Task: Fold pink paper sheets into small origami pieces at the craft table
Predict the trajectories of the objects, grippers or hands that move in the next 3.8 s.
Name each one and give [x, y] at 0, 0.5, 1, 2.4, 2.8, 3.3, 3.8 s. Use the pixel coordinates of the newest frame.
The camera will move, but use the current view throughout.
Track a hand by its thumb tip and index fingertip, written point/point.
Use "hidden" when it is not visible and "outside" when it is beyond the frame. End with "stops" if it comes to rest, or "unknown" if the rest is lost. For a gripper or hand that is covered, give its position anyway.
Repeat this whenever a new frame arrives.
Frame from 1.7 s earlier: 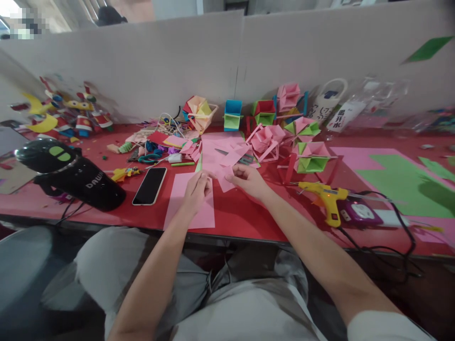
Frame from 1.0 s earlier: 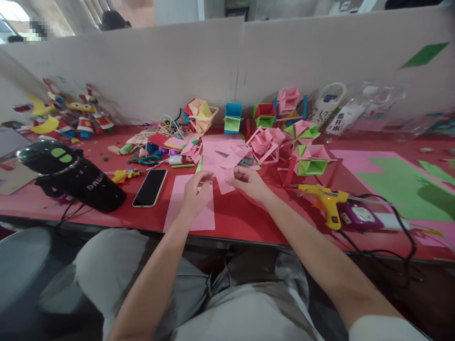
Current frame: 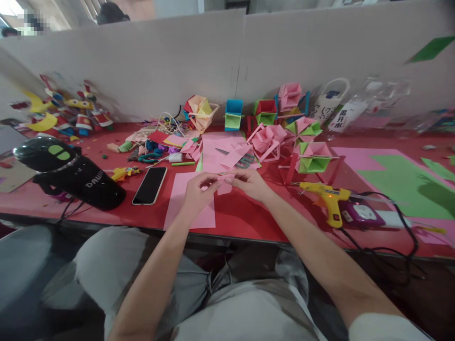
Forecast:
small folded pink paper: [225, 183] [224, 185] [224, 187] [228, 193] [223, 187] [219, 185] [223, 187]
left hand: [221, 182]/[220, 180] [220, 183]/[217, 181] [220, 181]/[220, 181] [223, 186]/[221, 189] [215, 180]/[213, 186] [213, 178]/[211, 182] [217, 183]/[213, 186]
right hand: [226, 181]/[219, 178] [226, 180]/[221, 180] [227, 180]/[223, 178] [224, 185]/[225, 189] [222, 182]/[231, 189] [223, 182]/[235, 187] [225, 183]/[228, 188]

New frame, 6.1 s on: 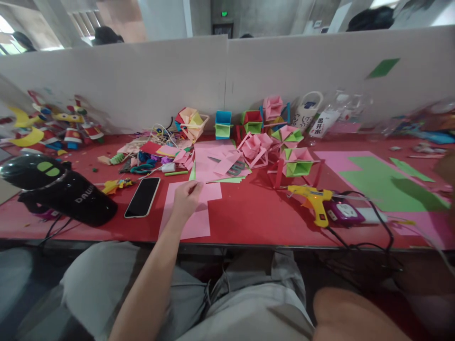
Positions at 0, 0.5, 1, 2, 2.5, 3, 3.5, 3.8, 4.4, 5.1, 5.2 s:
small folded pink paper: [210, 191] [212, 192] [215, 194] [215, 191] [217, 194] [216, 190] [216, 195] [220, 197] stops
left hand: [203, 184]/[199, 195] [204, 185]/[199, 196] [207, 185]/[209, 186] [215, 190]/[213, 181] [211, 192]/[211, 183] [208, 191]/[209, 182] [209, 188]/[209, 193] [213, 196]/[214, 187] [210, 198]/[214, 186] stops

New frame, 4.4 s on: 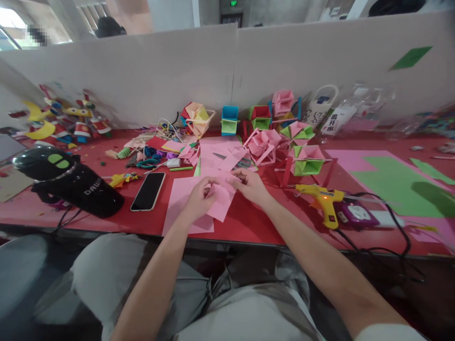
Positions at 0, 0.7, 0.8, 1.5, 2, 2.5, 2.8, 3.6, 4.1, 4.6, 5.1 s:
small folded pink paper: [222, 197] [223, 196] [222, 196] [222, 193] [224, 194] [226, 191] [225, 190] [219, 186] [224, 187] [214, 193] [213, 193]
left hand: [215, 195]/[219, 183] [216, 195]/[220, 179] [216, 195]/[220, 179] [212, 188]/[211, 186] [218, 185]/[218, 182] [217, 183]/[219, 183] [216, 181]/[218, 183] [206, 175]/[207, 183] [215, 188]/[215, 175] [209, 177]/[206, 184] [209, 178]/[208, 181]
right hand: [227, 182]/[230, 177] [229, 180]/[232, 178] [229, 180]/[232, 179] [227, 184]/[228, 184] [226, 185]/[225, 189] [224, 188]/[228, 195] [222, 191]/[226, 195] [225, 185]/[226, 185] [228, 184]/[230, 186] [224, 192]/[225, 192] [223, 196]/[224, 192]

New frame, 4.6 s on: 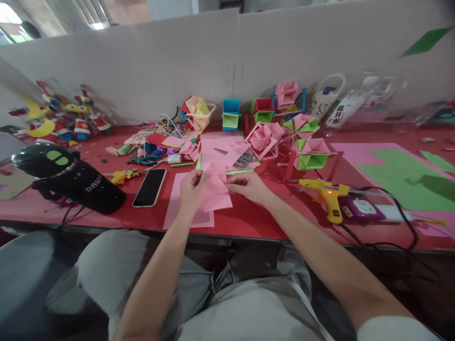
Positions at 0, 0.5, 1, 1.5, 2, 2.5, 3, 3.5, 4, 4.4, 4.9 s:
left hand: [210, 172]/[207, 180] [210, 173]/[209, 177] [210, 174]/[209, 177] [209, 174]/[208, 174] [210, 175]/[211, 169] [206, 172]/[206, 169] [214, 177]/[211, 175] [208, 173]/[209, 178] [207, 173]/[207, 181] [203, 170]/[203, 182] [216, 180]/[210, 189]
right hand: [225, 188]/[226, 187] [225, 192]/[225, 187] [225, 192]/[236, 185] [228, 190]/[241, 184] stops

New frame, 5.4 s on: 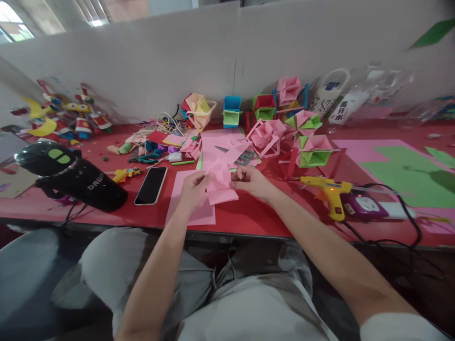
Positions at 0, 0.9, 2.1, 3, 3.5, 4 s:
small folded pink paper: [221, 184] [232, 184] [220, 181] stops
left hand: [213, 174]/[206, 187] [223, 178]/[220, 188] [213, 173]/[210, 182] [219, 181]/[217, 169] [219, 180]/[216, 171] [216, 175]/[215, 174]
right hand: [230, 185]/[243, 179] [227, 183]/[229, 165] [228, 185]/[229, 175] [225, 186]/[231, 188] [225, 189]/[230, 187] [225, 190]/[235, 180]

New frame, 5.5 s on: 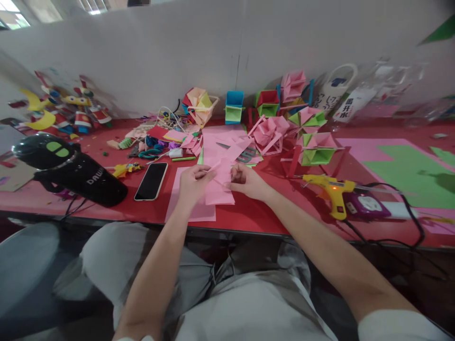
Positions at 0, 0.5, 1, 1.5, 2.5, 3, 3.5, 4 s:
small folded pink paper: [220, 184] [220, 183] [222, 180] [225, 181] [222, 181] [224, 181] [227, 173] [225, 180]
left hand: [216, 173]/[211, 171] [203, 164]/[205, 163] [219, 176]/[209, 185] [222, 177]/[219, 178] [220, 175]/[216, 176] [214, 169]/[213, 172] [213, 169]/[215, 169] [223, 179]/[216, 170]
right hand: [225, 189]/[235, 178] [226, 188]/[237, 176] [226, 186]/[230, 169] [225, 189]/[226, 172] [227, 180]/[228, 183] [225, 185]/[233, 189] [234, 174]/[229, 174] [238, 171]/[228, 165]

